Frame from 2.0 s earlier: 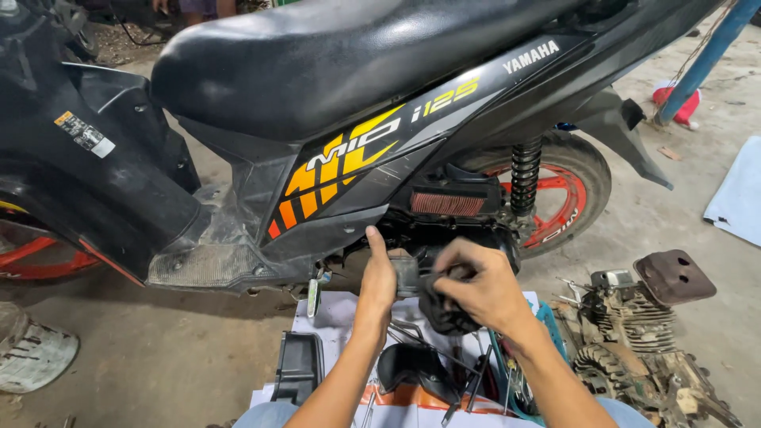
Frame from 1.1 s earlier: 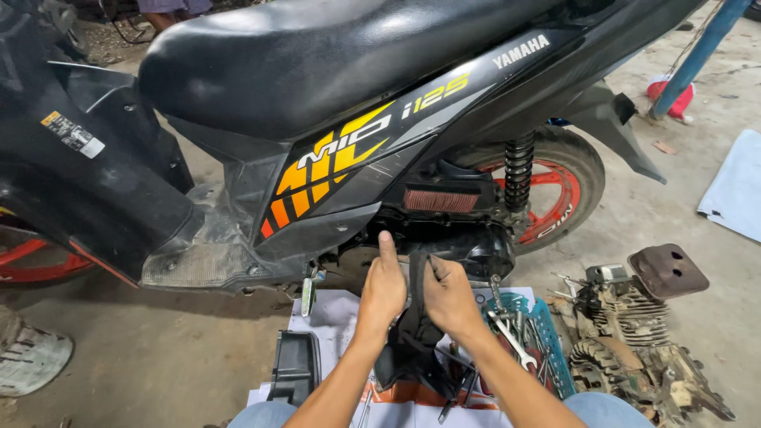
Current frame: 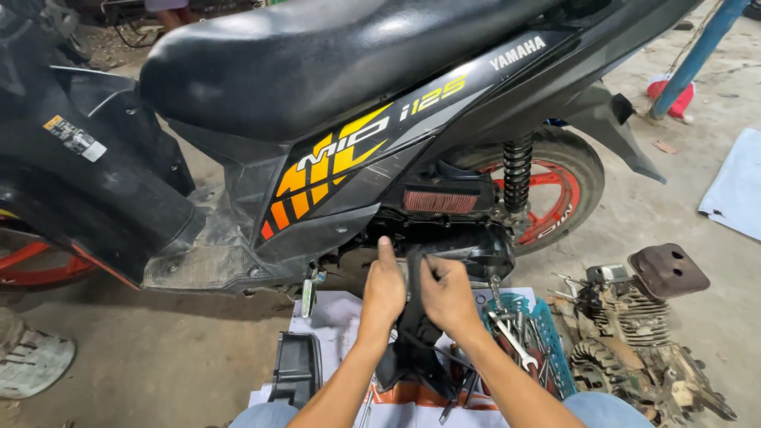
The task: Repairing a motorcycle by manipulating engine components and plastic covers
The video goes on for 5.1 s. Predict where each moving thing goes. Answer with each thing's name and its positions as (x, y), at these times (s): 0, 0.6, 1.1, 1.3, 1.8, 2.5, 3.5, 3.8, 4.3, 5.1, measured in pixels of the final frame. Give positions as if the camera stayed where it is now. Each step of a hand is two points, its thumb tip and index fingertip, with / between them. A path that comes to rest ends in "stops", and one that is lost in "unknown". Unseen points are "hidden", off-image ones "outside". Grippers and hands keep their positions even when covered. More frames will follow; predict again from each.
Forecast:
grey rubber intake duct: (405, 278) (411, 270) (412, 271) (416, 269) (416, 267) (408, 269) (409, 275) (405, 274) (401, 276) (403, 285)
black cloth rag: (416, 311) (424, 310) (422, 314) (430, 310) (431, 307) (437, 322) (427, 316) (424, 317) (428, 326) (435, 325)
left hand: (385, 242)/(406, 275) (395, 237)/(416, 272) (387, 242)/(413, 265) (397, 248)/(415, 255) (396, 246)/(418, 256) (388, 243)/(410, 261) (397, 247)/(414, 267) (398, 250)/(416, 261) (392, 246)/(398, 260) (409, 254)/(411, 263)
right hand: (423, 264)/(412, 282) (431, 261)/(424, 276) (425, 266)/(417, 264) (439, 254)/(424, 270) (436, 248)/(423, 271) (424, 278)/(413, 263) (423, 253)/(411, 279) (420, 259)/(418, 286) (423, 283)/(407, 274) (419, 276)/(418, 293)

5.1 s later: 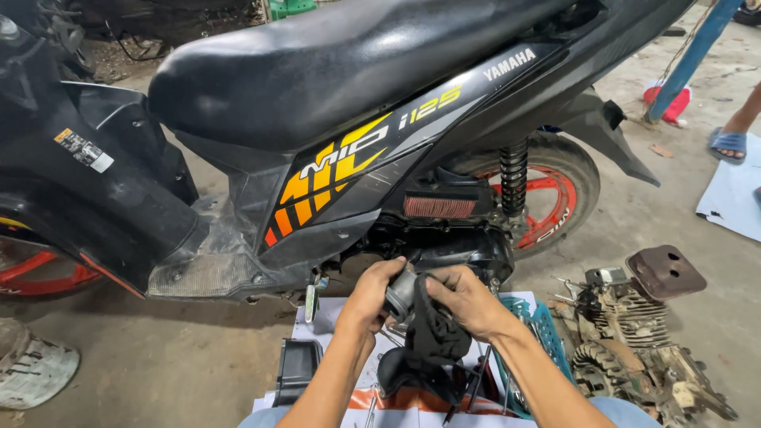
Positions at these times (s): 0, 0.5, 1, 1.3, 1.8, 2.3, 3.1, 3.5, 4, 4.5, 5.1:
grey rubber intake duct: (402, 291) (406, 287) (403, 281) (402, 282) (408, 283) (413, 278) (415, 277) (410, 263) (402, 280) stops
black cloth rag: (434, 329) (432, 339) (425, 325) (421, 328) (421, 335) (421, 341) (424, 318) (443, 308) (430, 319) (414, 331) (414, 333)
left hand: (408, 261)/(410, 270) (400, 254)/(415, 267) (400, 257)/(414, 268) (394, 257)/(401, 272) (397, 257)/(407, 283) (396, 257)/(406, 277) (400, 255)/(416, 276) (393, 246)/(406, 246) (390, 248)/(410, 258) (394, 250)/(416, 274) (399, 255)/(414, 283)
right hand: (417, 282)/(417, 298) (420, 281)/(418, 297) (406, 279)/(403, 282) (404, 285)/(406, 294) (415, 278)/(409, 294) (415, 291)/(413, 292) (432, 254)/(412, 277) (459, 249)/(430, 242) (418, 279)/(407, 258) (421, 267)/(410, 278) (411, 270)/(417, 299)

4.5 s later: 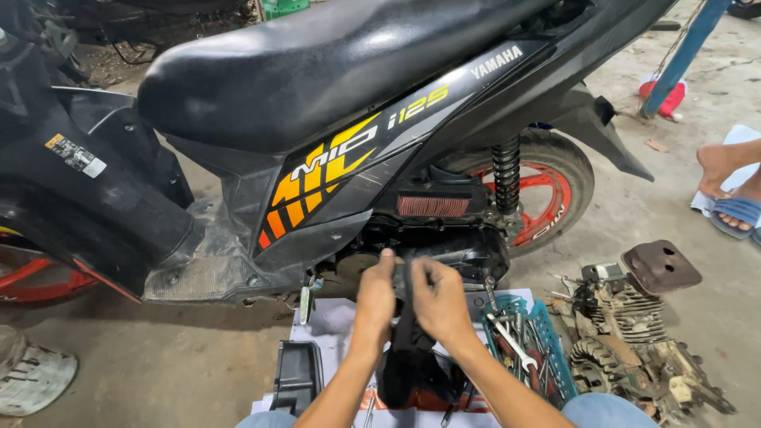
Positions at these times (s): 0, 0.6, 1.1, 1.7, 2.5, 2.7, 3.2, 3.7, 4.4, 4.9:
black cloth rag: (409, 331) (409, 332) (413, 331) (412, 330) (421, 325) (426, 333) (420, 327) (434, 340) (423, 333) (418, 320)
left hand: (388, 250)/(411, 273) (394, 254)/(410, 282) (388, 251)/(404, 274) (387, 250)/(409, 279) (393, 253)/(401, 291) (383, 246)/(395, 279) (400, 256)/(412, 289) (388, 247)/(402, 275) (357, 228)/(404, 256) (371, 237)/(406, 250)
right hand: (415, 266)/(405, 277) (405, 270)/(411, 298) (412, 271)/(397, 284) (420, 266)/(404, 287) (415, 265)/(408, 291) (412, 286)/(397, 285) (414, 264)/(408, 291) (412, 293)/(399, 287) (406, 286)/(396, 287) (413, 270)/(405, 284)

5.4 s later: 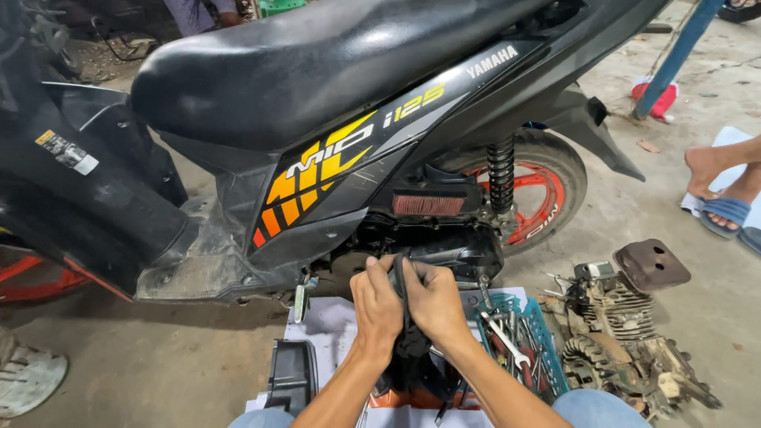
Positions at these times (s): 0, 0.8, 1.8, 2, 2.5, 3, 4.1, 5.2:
grey rubber intake duct: (394, 278) (393, 274) (395, 266) (400, 272) (369, 260) (363, 266) (376, 262) (379, 263)
black cloth rag: (411, 333) (415, 318) (409, 331) (417, 318) (410, 317) (400, 330) (410, 330) (434, 312)
left hand: (371, 262)/(408, 265) (362, 249)/(407, 260) (380, 262)/(401, 241) (369, 251)/(416, 245) (370, 243)/(371, 241) (371, 248)/(364, 253) (378, 238)/(381, 248) (381, 239)/(381, 248)
right hand: (407, 265)/(396, 291) (412, 269)/(403, 276) (399, 267)/(395, 290) (421, 246)/(405, 273) (408, 266)/(397, 256) (391, 280)/(389, 276) (399, 278)/(392, 283) (460, 233)/(439, 241)

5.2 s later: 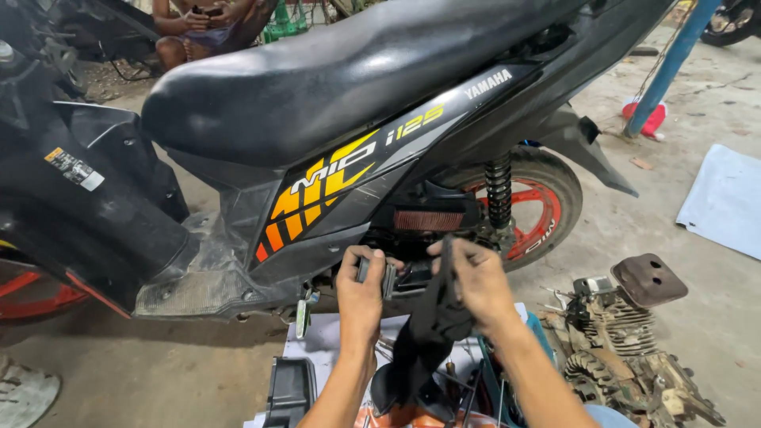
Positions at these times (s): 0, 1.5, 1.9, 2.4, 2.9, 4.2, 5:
grey rubber intake duct: (376, 276) (378, 279) (373, 269) (388, 279) (373, 290) (396, 289) (382, 296)
black cloth rag: (430, 323) (412, 332) (419, 329) (424, 322) (417, 338) (419, 354) (426, 362)
left hand: (378, 252)/(377, 261) (389, 265)/(385, 272) (345, 248)/(362, 253) (369, 247)/(385, 259) (332, 256)/(366, 276) (378, 253)/(402, 275) (368, 247)/(385, 284)
right hand: (455, 245)/(434, 253) (408, 267)/(405, 275) (414, 263)/(408, 269) (426, 255)/(414, 272) (397, 291)/(389, 279) (401, 302)/(399, 302) (402, 318)/(383, 312)

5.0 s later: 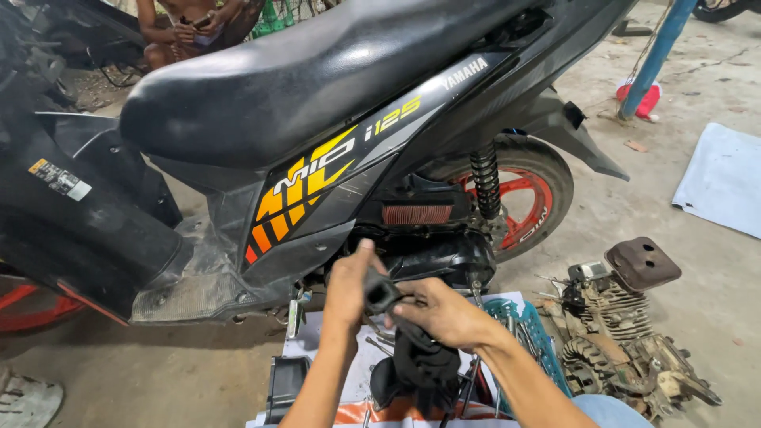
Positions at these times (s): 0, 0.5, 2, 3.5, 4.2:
black cloth rag: (424, 357) (433, 336) (414, 355) (411, 347) (400, 350)
left hand: (363, 244)/(382, 280) (362, 247)/(386, 271) (367, 261)/(382, 292) (373, 255)/(393, 271) (358, 246)/(368, 279)
right hand: (399, 313)/(381, 308) (417, 297)/(411, 284) (406, 310)/(397, 293) (401, 300)/(390, 275) (379, 299)/(371, 288)

